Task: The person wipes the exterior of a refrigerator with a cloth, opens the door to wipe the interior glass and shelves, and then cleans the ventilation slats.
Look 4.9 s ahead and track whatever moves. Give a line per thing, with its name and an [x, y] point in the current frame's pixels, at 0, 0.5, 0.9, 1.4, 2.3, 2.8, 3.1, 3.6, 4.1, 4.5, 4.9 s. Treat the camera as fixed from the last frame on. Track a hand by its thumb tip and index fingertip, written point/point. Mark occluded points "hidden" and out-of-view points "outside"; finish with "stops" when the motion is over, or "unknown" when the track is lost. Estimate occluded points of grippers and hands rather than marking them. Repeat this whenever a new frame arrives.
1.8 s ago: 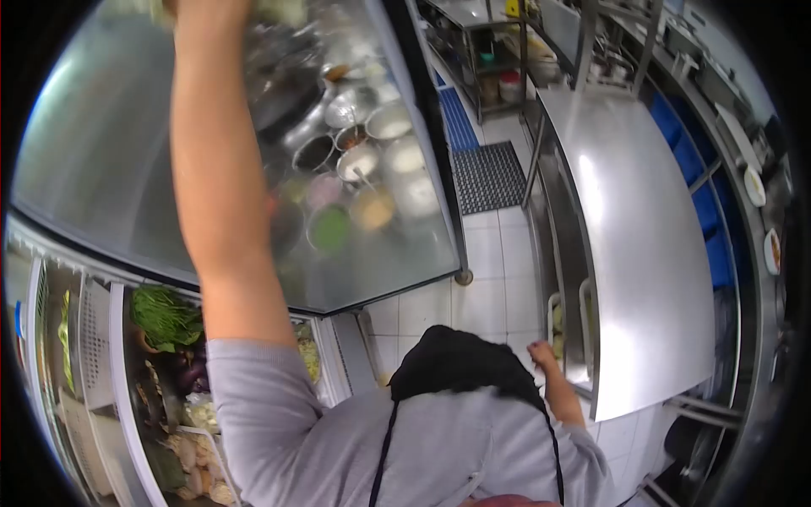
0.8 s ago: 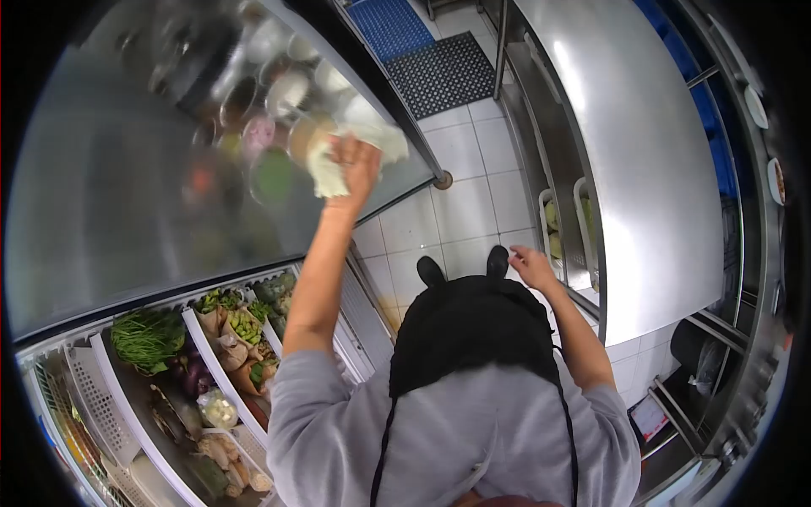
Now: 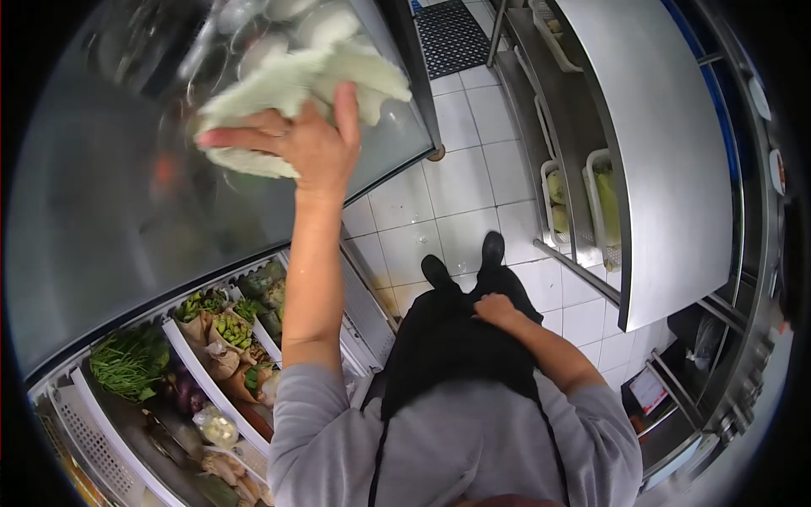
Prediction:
pale green cleaning cloth: [302, 101] [377, 130] [373, 121] [384, 142] [321, 156] [281, 193] [315, 207] [278, 231] [359, 184] [332, 199] [383, 165]
left hand: [355, 92]/[307, 66] [402, 122]/[391, 121] [391, 78]/[386, 89] [408, 137]/[398, 128] [360, 127]/[318, 130] [295, 174]/[257, 187] [320, 181]/[294, 194] [269, 232]/[257, 246] [359, 176]/[336, 190] [334, 183]/[315, 205] [400, 157]/[372, 157]
right hand: [473, 319]/[481, 311] [449, 222]/[451, 216] [443, 230]/[444, 224] [447, 209]/[449, 202] [451, 199]/[452, 194] [466, 201]/[465, 195] stops

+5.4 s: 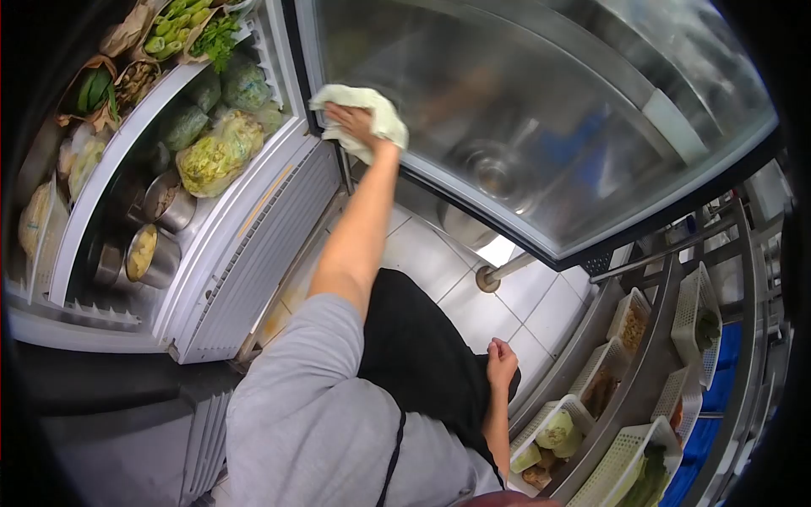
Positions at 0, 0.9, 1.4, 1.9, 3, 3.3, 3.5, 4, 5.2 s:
pale green cleaning cloth: [361, 118] outside hidden outside outside outside outside outside [228, 303]
glass refrigerator door: [539, 82] [539, 82] [539, 82] outside hidden hidden [55, 177] hidden [115, 190]
left hand: [369, 98]/[333, 95] outside unknown
right hand: [492, 342]/[494, 339] [492, 381]/[485, 385] unknown

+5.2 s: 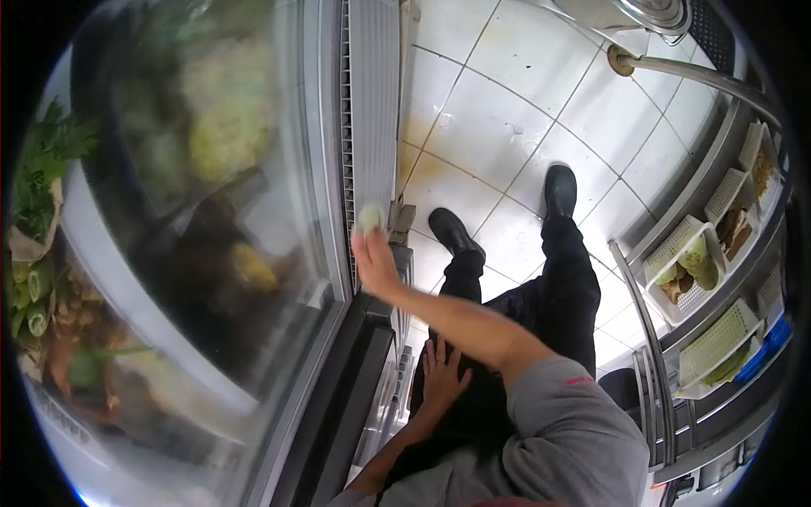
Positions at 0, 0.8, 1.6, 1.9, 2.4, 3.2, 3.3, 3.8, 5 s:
pale green cleaning cloth: [371, 226] [393, 100] [391, 211] [399, 127] [394, 94] [352, 77] [356, 188] [348, 99] [445, 242]
left hand: [468, 372]/[459, 342] [466, 368]/[456, 339] [465, 362]/[456, 334] [467, 363]/[457, 333] [465, 364]/[454, 335] [468, 362]/[457, 334] [468, 362]/[457, 336] [469, 359]/[459, 332] [444, 253]/[426, 235]
right hand: [354, 231]/[363, 204] [380, 128]/[385, 117] [384, 189]/[381, 196] [394, 149]/[389, 156] [374, 104]/[378, 84] [339, 115]/[338, 96] [349, 206]/[343, 188] [349, 113]/[346, 95] [467, 228]/[471, 219]

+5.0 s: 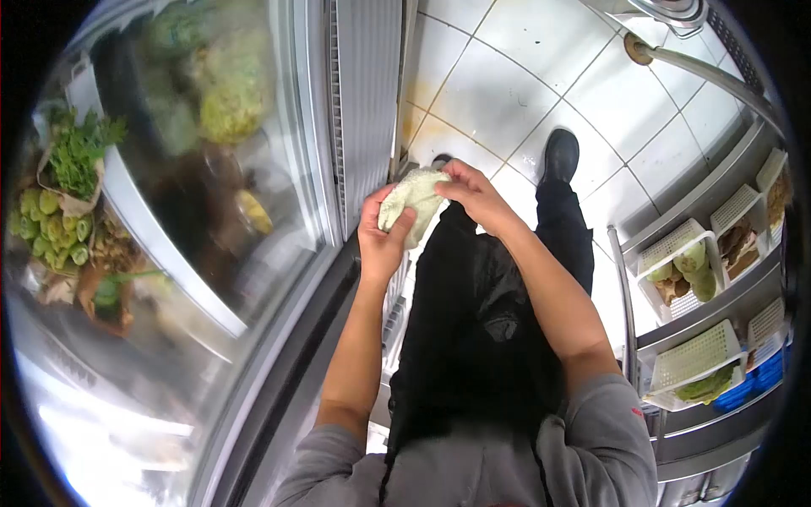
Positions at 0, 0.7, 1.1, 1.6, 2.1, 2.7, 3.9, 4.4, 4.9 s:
pale green cleaning cloth: [412, 200] [432, 163] [446, 181] [355, 33] [391, 78] [387, 35] [295, 17] [357, 41] [373, 0]
left hand: [409, 209]/[396, 193] [402, 169]/[411, 164] [412, 182]/[444, 180] [363, 72]/[357, 56] [362, 80]/[357, 67] [357, 57]/[360, 30] [304, 20]/[297, 3] [365, 76]/[366, 55] [377, 30]/[383, 10]
right hand: [434, 190]/[441, 182] [419, 199]/[427, 187] [456, 186]/[461, 191] [468, 235]/[472, 225] [479, 279]/[481, 262] [487, 252]/[489, 245] [486, 240]/[488, 235] [488, 233]/[489, 229] [489, 233]/[489, 229]

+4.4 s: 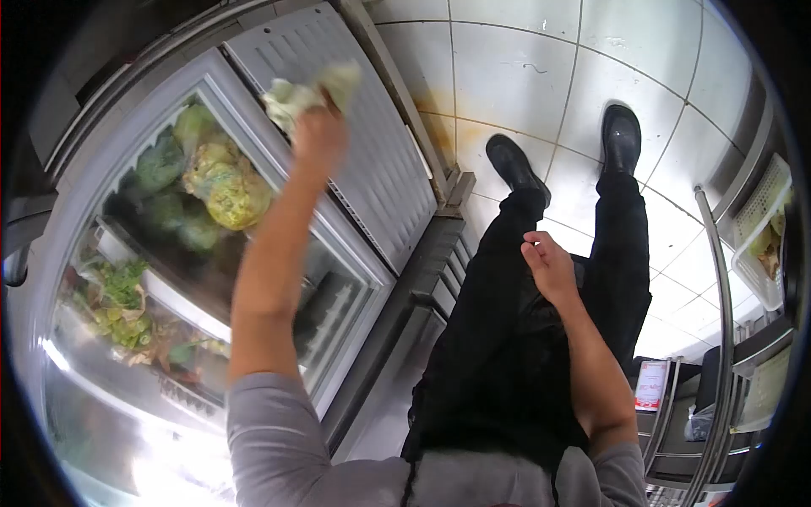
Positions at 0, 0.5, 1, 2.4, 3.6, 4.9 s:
pale green cleaning cloth: [308, 98] [307, 50] [319, 31] [356, 85] [414, 176] [417, 211]
left hand: [332, 125]/[325, 105] [329, 73]/[325, 51] [341, 57]/[337, 35] [359, 85]/[356, 67] [410, 193]/[412, 183] [413, 220]/[412, 208]

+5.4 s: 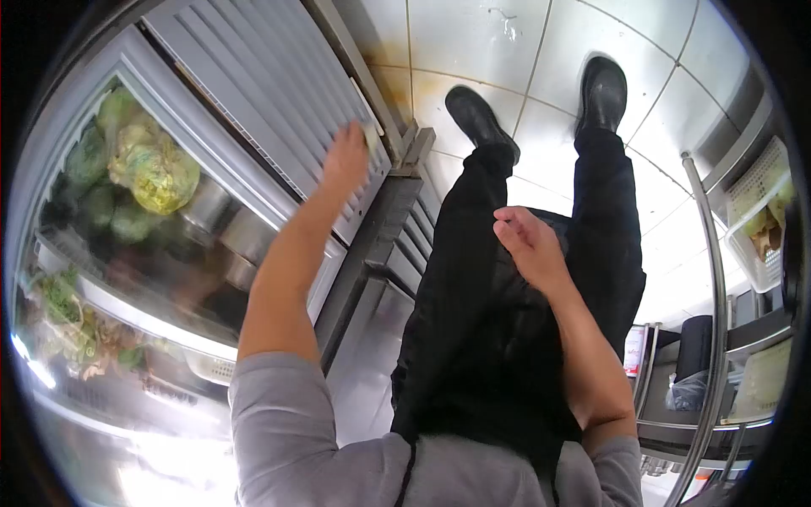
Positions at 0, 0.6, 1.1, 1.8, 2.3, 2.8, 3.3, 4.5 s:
pale green cleaning cloth: [364, 137] [367, 120] [370, 128] [363, 141] [367, 116] [422, 184] [376, 169] [375, 161]
left hand: [359, 157]/[357, 142] [365, 152]/[363, 137] [366, 151]/[363, 139] [358, 154]/[356, 149] [359, 108]/[353, 102] [443, 265]/[444, 249] [488, 309]/[478, 288] [480, 306]/[469, 281]
right hand: [498, 225]/[502, 217] [498, 227]/[500, 222] [501, 225]/[502, 222] [499, 222]/[501, 219] [456, 192]/[461, 157] [413, 163]/[416, 164] [373, 168]/[372, 157] [374, 159]/[373, 151]

